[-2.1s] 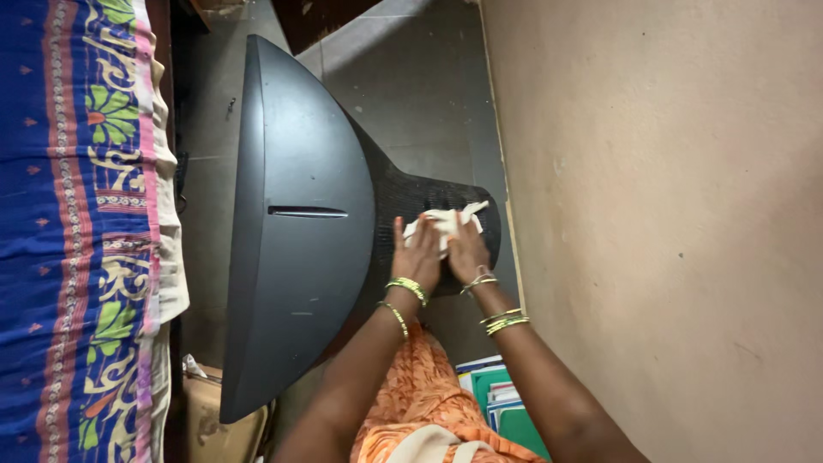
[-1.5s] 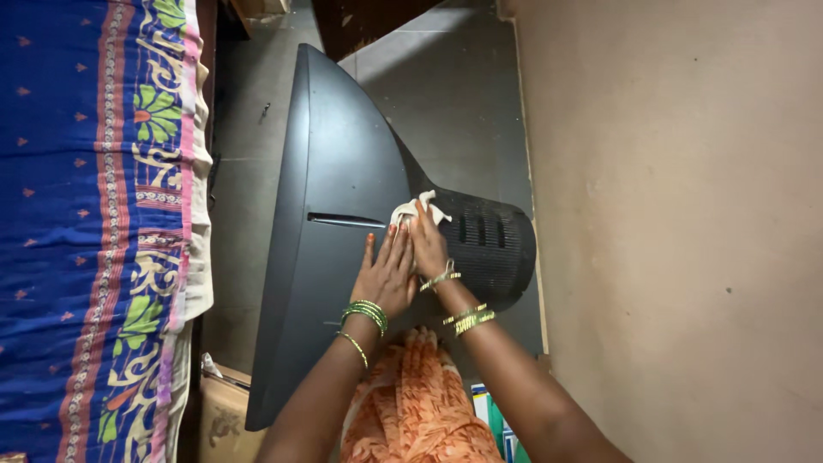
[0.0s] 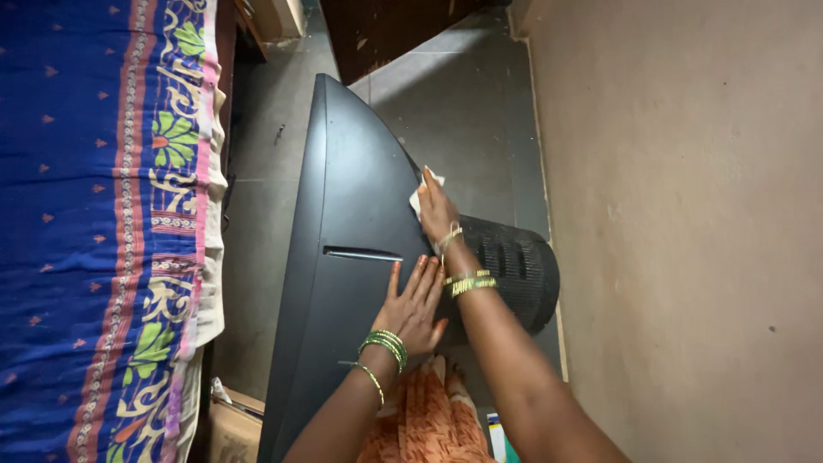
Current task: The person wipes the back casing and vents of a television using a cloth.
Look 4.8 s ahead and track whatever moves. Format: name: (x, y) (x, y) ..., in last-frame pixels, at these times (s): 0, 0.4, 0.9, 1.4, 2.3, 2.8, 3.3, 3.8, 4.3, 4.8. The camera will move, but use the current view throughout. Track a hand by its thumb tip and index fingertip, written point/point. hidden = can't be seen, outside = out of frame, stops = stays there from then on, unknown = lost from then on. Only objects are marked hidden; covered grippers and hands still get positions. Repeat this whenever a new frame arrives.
white cloth: (427, 195) (427, 186) (466, 263) (486, 232) (544, 249) (445, 262) (507, 289) (490, 315) (457, 315) (517, 318)
left hand: (443, 323)/(437, 269) (441, 319)/(438, 266) (431, 324)/(443, 281) (437, 317)/(445, 282) (438, 316)/(444, 282) (441, 317)/(446, 276) (448, 322)/(441, 302) (446, 322)/(446, 293) stops
right hand: (421, 187)/(427, 169) (425, 183)/(425, 170) (451, 274)/(452, 245) (477, 229)/(486, 221) (542, 247)/(552, 238) (413, 289)/(438, 268) (494, 292)/(527, 284) (492, 309)/(517, 319) (461, 327)/(463, 313) (530, 315)/(539, 317)

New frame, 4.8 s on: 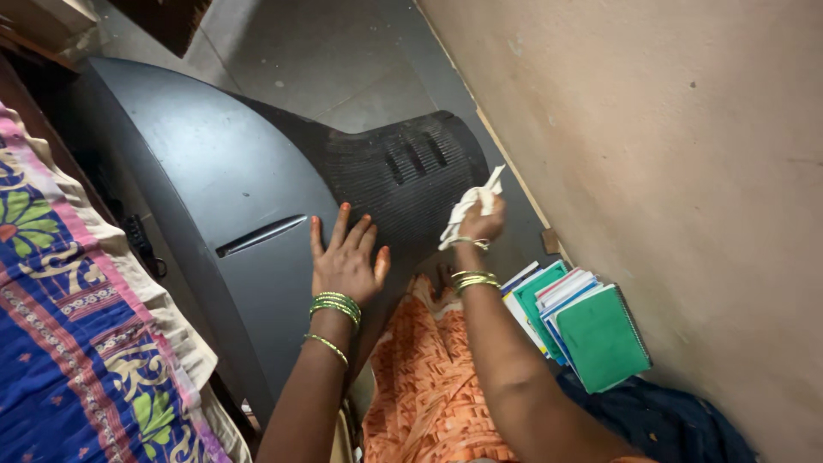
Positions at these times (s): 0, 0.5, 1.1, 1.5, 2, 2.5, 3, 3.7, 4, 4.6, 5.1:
white cloth: (469, 207) (463, 213) (417, 228) (479, 185) (363, 197) (307, 273) (296, 417) (259, 289) (249, 291) (192, 251) (174, 186)
left hand: (384, 250)/(371, 227) (385, 249)/(372, 228) (383, 249)/(371, 226) (382, 247)/(365, 210) (374, 248)/(356, 204) (296, 319)/(267, 295) outside/(193, 429) (324, 390)/(275, 355) (326, 379)/(267, 343) (309, 308)/(232, 284) (266, 238)/(189, 216)
right hand: (479, 197)/(489, 195) (474, 200)/(482, 197) (404, 245)/(409, 219) (473, 182)/(495, 165) (348, 237)/(360, 198) (280, 307)/(264, 264) (257, 448)/(203, 447) (278, 333)/(262, 309) (254, 329)/(237, 290) (209, 276)/(177, 248) (178, 197)/(149, 173)

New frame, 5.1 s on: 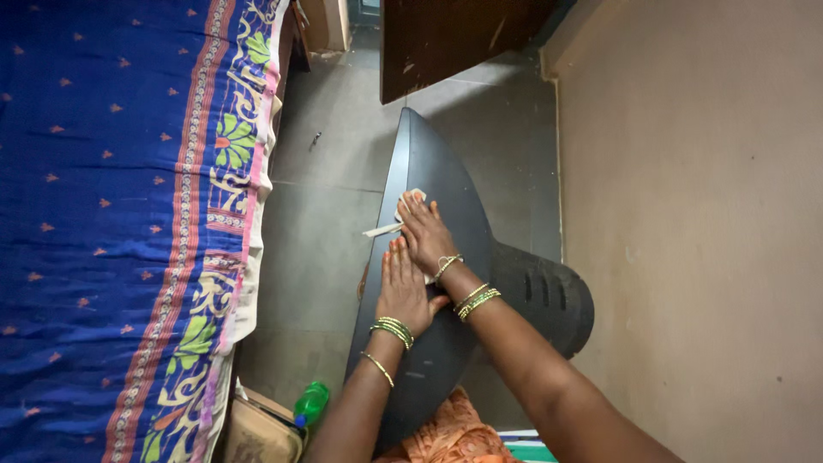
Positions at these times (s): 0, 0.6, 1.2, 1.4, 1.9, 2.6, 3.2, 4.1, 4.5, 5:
white cloth: (409, 219) (420, 194) (414, 196) (414, 195) (416, 177) (449, 230) (472, 294) (375, 375) (422, 339) (444, 317)
left hand: (447, 296)/(410, 247) (457, 272)/(433, 221) (452, 251)/(414, 205) (446, 242)/(410, 204) (444, 243)/(407, 206) (455, 270)/(443, 223) (474, 358)/(462, 295) (382, 453)/(361, 390) (419, 384)/(410, 336) (439, 363)/(428, 309)
right hand: (406, 227)/(401, 201) (410, 148)/(410, 142) (408, 156)/(410, 154) (409, 153)/(411, 152) (414, 115)/(410, 98) (461, 205)/(479, 180) (475, 279)/(499, 250) (371, 376)/(375, 338) (425, 334)/(442, 303) (453, 295)/(477, 269)

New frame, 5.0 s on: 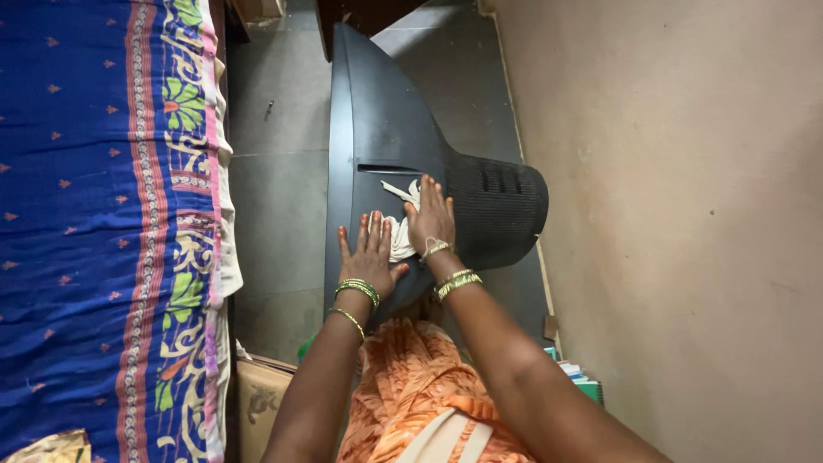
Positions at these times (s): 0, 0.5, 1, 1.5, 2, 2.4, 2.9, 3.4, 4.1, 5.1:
white cloth: (404, 226) (403, 244) (406, 221) (411, 218) (419, 183) (418, 168) (424, 194) (419, 168) (397, 148) (344, 258)
left hand: (407, 266)/(386, 219) (399, 253)/(383, 215) (403, 252)/(383, 213) (414, 243)/(409, 205) (423, 231)/(426, 198) (426, 235)/(417, 195) (423, 226)/(418, 197) (424, 227)/(417, 188) (419, 229)/(404, 191) (354, 316)/(356, 302)
right hand: (409, 205)/(427, 177) (418, 241)/(420, 237) (428, 213)/(428, 206) (421, 227)/(415, 219) (427, 163)/(419, 155) (423, 133)/(414, 127) (429, 212)/(429, 196) (423, 184)/(423, 155) (398, 159)/(407, 125) (345, 286)/(337, 246)

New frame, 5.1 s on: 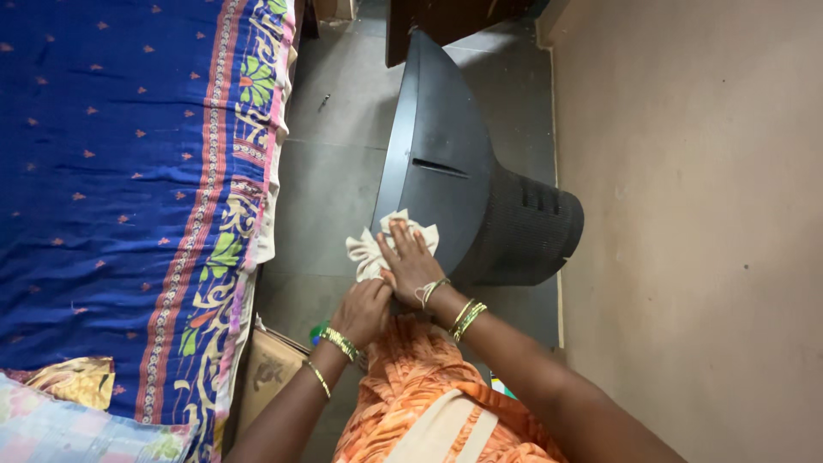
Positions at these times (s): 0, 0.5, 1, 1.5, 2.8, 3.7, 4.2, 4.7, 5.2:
white cloth: (386, 244) (394, 237) (403, 197) (397, 203) (472, 204) (471, 145) (437, 104) (427, 97) (428, 96)
left hand: (386, 301)/(391, 288) (400, 288)/(390, 249) (422, 241)/(402, 199) (423, 236)/(402, 197) (455, 256)/(456, 223) (463, 191)/(461, 160) (437, 154)/(425, 122) (445, 153)/(436, 122) (451, 157)/(435, 126)
right hand: (381, 272)/(381, 233) (392, 260)/(387, 228) (407, 204)/(400, 175) (411, 188)/(409, 176) (450, 219)/(459, 198) (454, 151)/(455, 128) (425, 114)/(425, 88) (417, 84)/(419, 55) (416, 71)/(420, 37)

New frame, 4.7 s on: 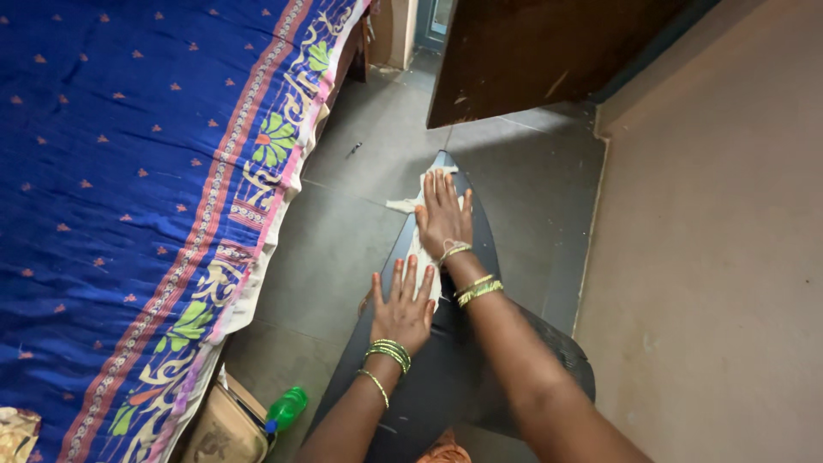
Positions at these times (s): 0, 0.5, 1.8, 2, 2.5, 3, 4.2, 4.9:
white cloth: (427, 229) (428, 227) (386, 372) (366, 406) (333, 433) (385, 396) (530, 350) (509, 324)
left hand: (432, 302)/(429, 264) (438, 309)/(427, 268) (368, 442)/(366, 393) outside/(345, 433) outside/(302, 442) (379, 458)/(367, 407) (495, 374)/(504, 346) (498, 361)/(498, 322)
right hand: (419, 208)/(430, 175) (423, 191)/(436, 155) (388, 371)/(403, 332) (364, 406)/(384, 369) outside/(326, 429) (378, 431)/(377, 388) (521, 349)/(544, 327) (520, 301)/(515, 279)

